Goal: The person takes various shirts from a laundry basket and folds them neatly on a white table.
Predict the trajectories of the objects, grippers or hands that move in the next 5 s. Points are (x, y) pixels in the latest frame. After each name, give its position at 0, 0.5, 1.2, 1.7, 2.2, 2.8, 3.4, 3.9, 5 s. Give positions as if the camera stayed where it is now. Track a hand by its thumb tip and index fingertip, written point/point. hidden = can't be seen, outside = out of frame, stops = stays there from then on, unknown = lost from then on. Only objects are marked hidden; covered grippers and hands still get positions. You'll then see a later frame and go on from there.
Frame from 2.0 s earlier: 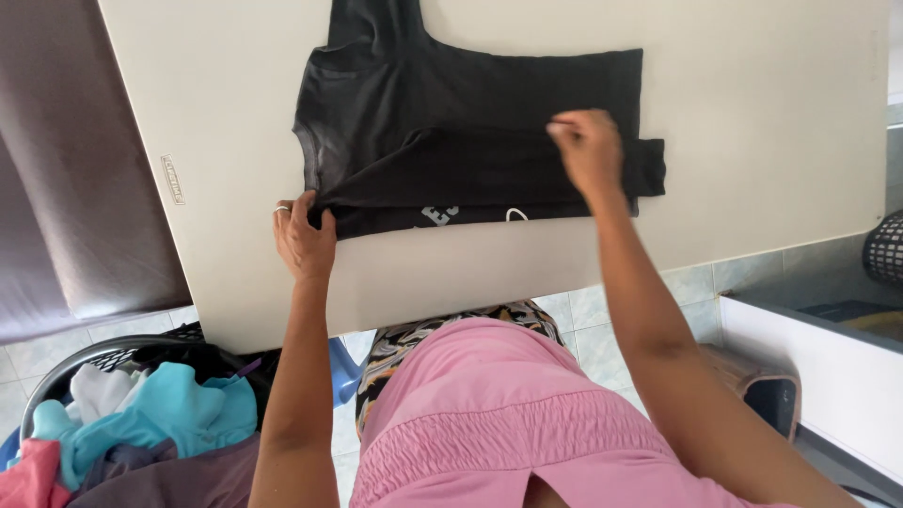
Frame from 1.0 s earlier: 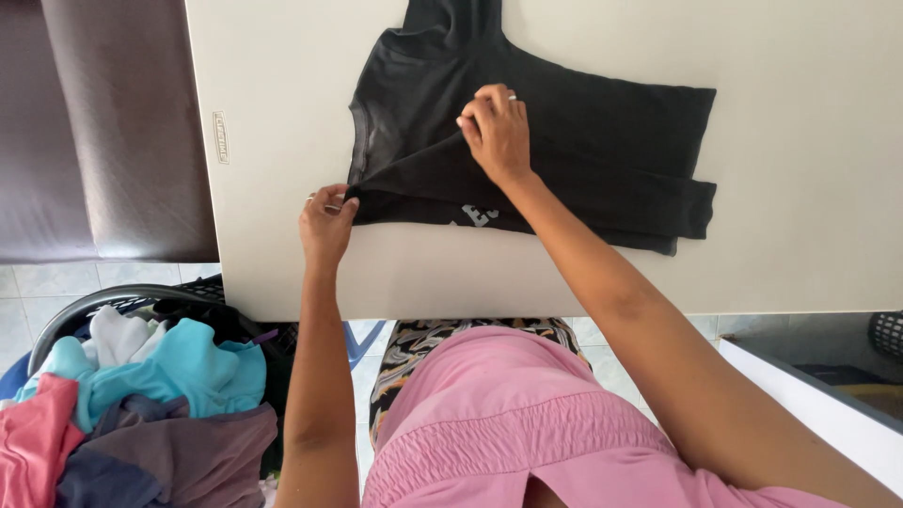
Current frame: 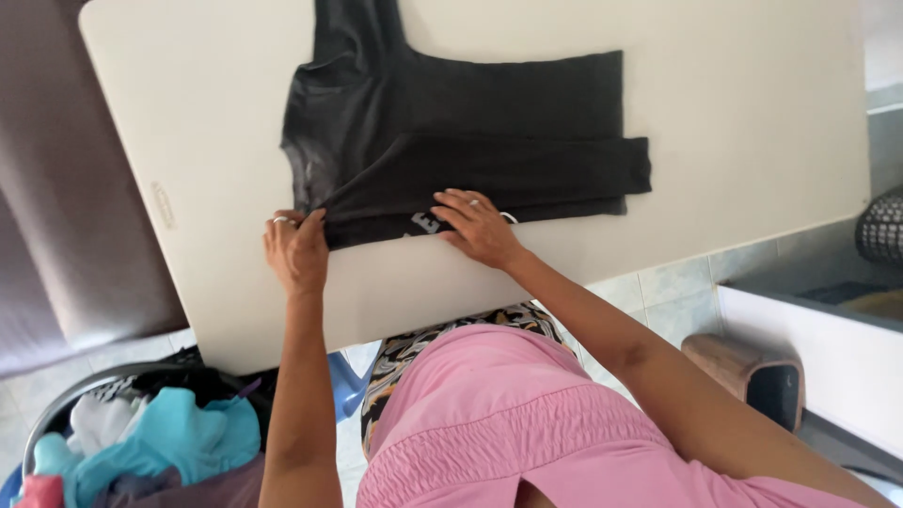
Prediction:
black long-sleeve Raiders shirt: (451, 141) (455, 139) (457, 143) (454, 138) (453, 149) (457, 154) (441, 159) (453, 177) (435, 160)
left hand: (321, 223)/(322, 211) (379, 212)/(372, 180) (397, 220)/(374, 186) (368, 225)/(325, 199) (333, 177)/(294, 155) (326, 76)/(308, 65) (289, 144)/(280, 125) (332, 219)/(325, 197) (324, 207)/(326, 190)
right hand: (443, 237)/(438, 210) (638, 163)/(657, 158) (579, 172)/(602, 154) (577, 154)/(606, 130) (613, 114)/(619, 110) (600, 79)/(618, 72) (643, 103)/(641, 102) (626, 126)/(608, 115) (484, 25)/outside

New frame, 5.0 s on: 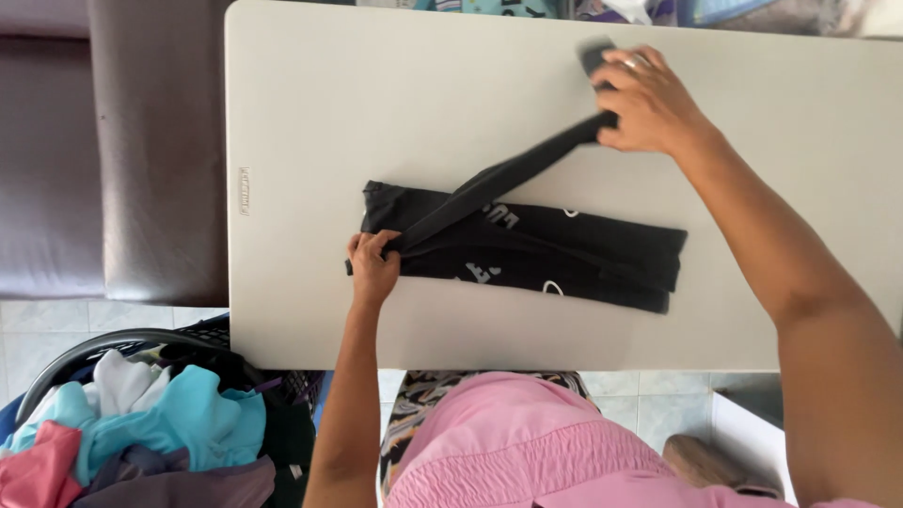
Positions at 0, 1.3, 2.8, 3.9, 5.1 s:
black long-sleeve Raiders shirt: (515, 240) (529, 259) (527, 258) (525, 260) (546, 240)
left hand: (391, 252)/(398, 237) (387, 222)/(407, 213) (408, 217)/(402, 216) (412, 211)/(406, 209) (364, 240)/(362, 238)
right hand: (601, 135)/(611, 114) (652, 299)/(663, 295) (694, 284)/(708, 269) (707, 268)/(721, 275) (697, 257)/(717, 268)

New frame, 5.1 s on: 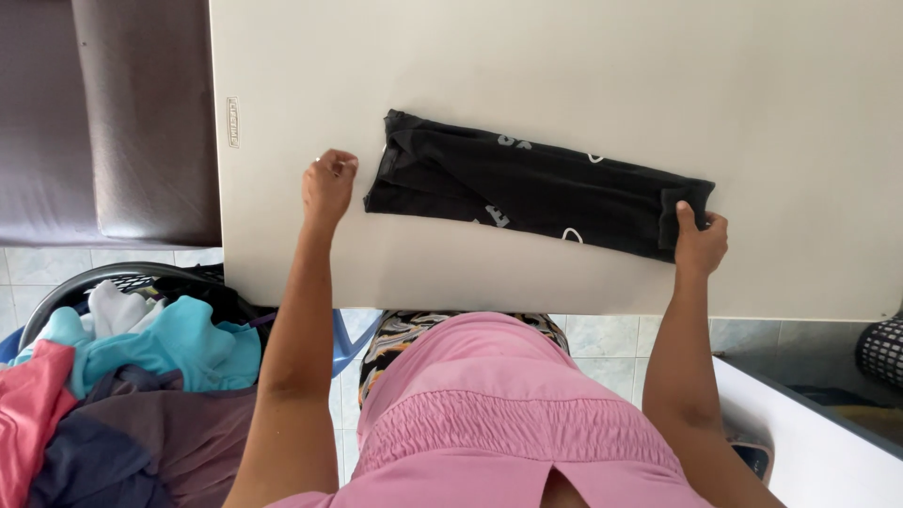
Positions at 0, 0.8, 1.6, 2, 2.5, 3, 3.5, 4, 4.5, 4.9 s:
left hand: (353, 161)/(351, 160) (363, 186)/(364, 184) (362, 176)/(357, 169) (384, 175)/(388, 157) (380, 154)/(369, 141) (372, 199)/(364, 186) (342, 196)/(347, 176) (377, 195)/(391, 174) (383, 197)/(399, 179) (376, 205)/(389, 187)
right hand: (683, 203)/(703, 218) (423, 195)/(430, 181) (407, 145)/(418, 140) (414, 132)/(422, 126) (408, 165)/(413, 138) (436, 203)/(437, 171) (499, 205)/(512, 173) (677, 239)/(694, 240) (621, 225)/(635, 217) (632, 224)/(663, 210)

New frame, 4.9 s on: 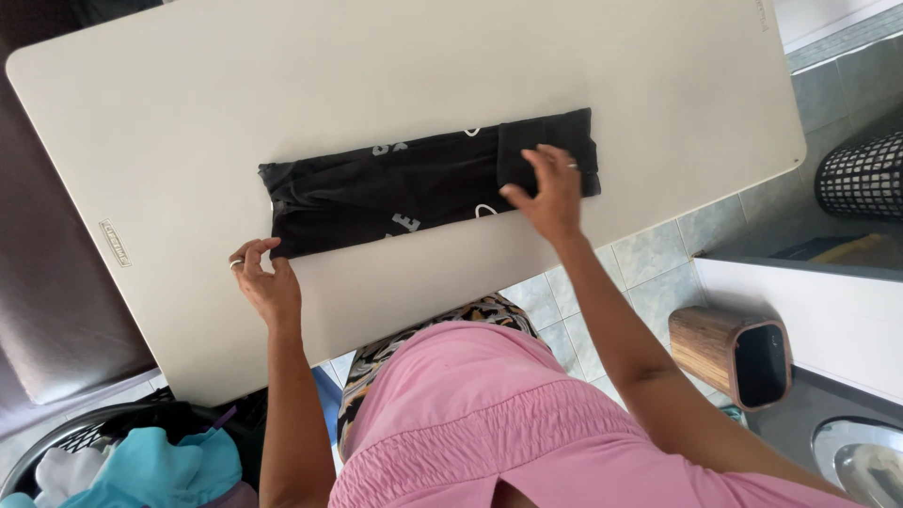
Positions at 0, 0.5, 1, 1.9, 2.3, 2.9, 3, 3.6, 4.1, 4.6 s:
black long-sleeve Raiders shirt: (430, 185) (431, 185) (433, 182) (432, 184) (436, 179) (434, 191) (453, 189) (392, 192) (393, 202) (388, 208)
left hand: (276, 266)/(279, 245) (285, 262)/(291, 244) (289, 263)/(292, 245) (292, 264)/(296, 246) (291, 262)/(295, 244) (295, 261)/(295, 243) (292, 263)/(290, 244) (310, 193)/(326, 180) (331, 209)/(310, 186) (353, 223)/(350, 219)
right hand: (520, 176)/(540, 150) (591, 161)/(608, 146) (619, 134)/(606, 136) (585, 139)/(597, 132) (613, 134)/(612, 129) (564, 165)/(585, 168) (585, 162)/(607, 160) (360, 236)/(365, 195) (436, 186)/(444, 160) (439, 196)/(471, 166)

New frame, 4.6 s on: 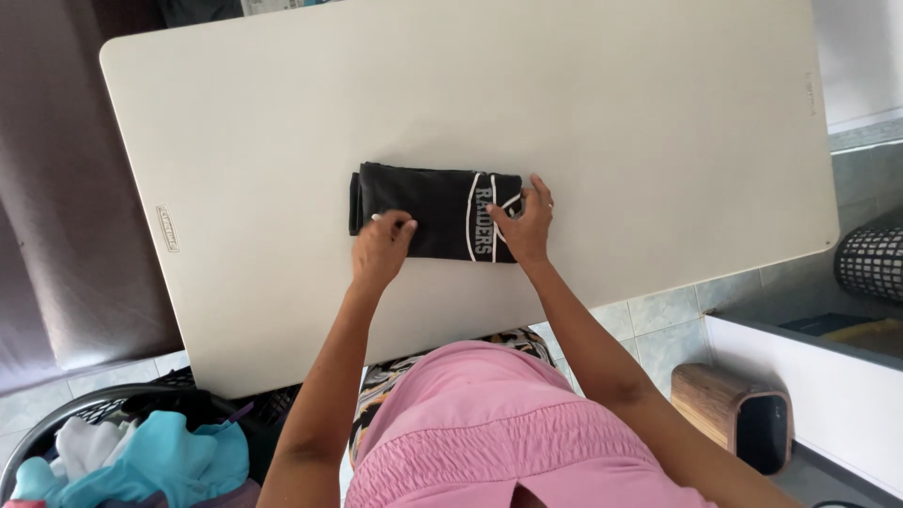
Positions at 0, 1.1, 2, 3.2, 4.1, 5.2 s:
black long-sleeve Raiders shirt: (440, 212) (434, 216) (434, 208) (704, 121) (741, 39) hidden
coral pink T-shirt: (27, 505) (27, 505) hidden hidden hidden outside
left hand: (407, 220)/(405, 216) (396, 159)/(371, 159) (403, 180)/(387, 177) (527, 164)/(526, 128) (525, 172)/(519, 138) outside
right hand: (489, 208)/(523, 185) (485, 253)/(496, 235) (406, 266)/(416, 218) (603, 148)/(656, 119) (665, 81)/(709, 38) (580, 199)/(590, 177)

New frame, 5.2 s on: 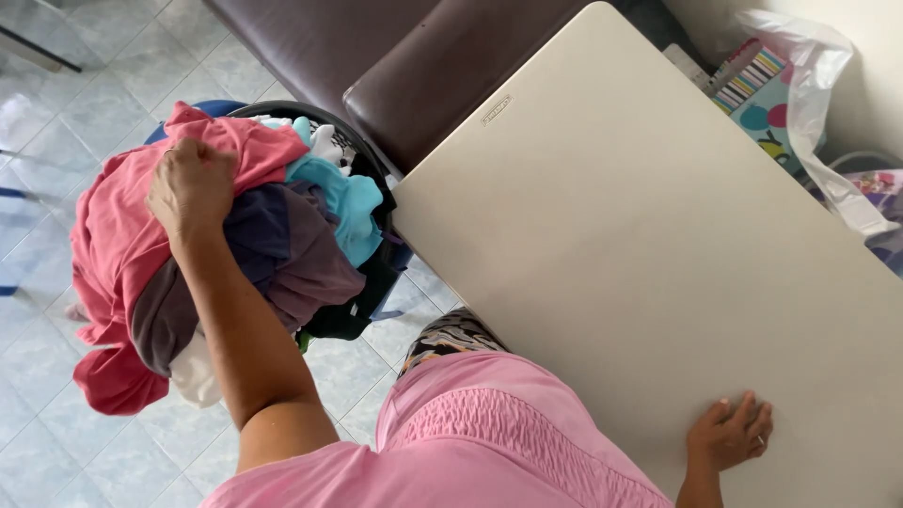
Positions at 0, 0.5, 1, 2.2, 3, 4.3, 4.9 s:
coral pink T-shirt: (141, 226) (101, 211) outside (702, 282) (757, 303) outside (719, 247)
left hand: (226, 166)/(211, 157) outside outside (614, 372)/(631, 372) (831, 255)/(826, 263) (795, 29)/(845, 24) (532, 239)/(550, 198)
right hand: (726, 399)/(750, 396) (723, 378)/(749, 373) (735, 353)/(783, 363) (712, 364)/(743, 349) (659, 321)/(676, 314) outside (700, 399)/(712, 382)

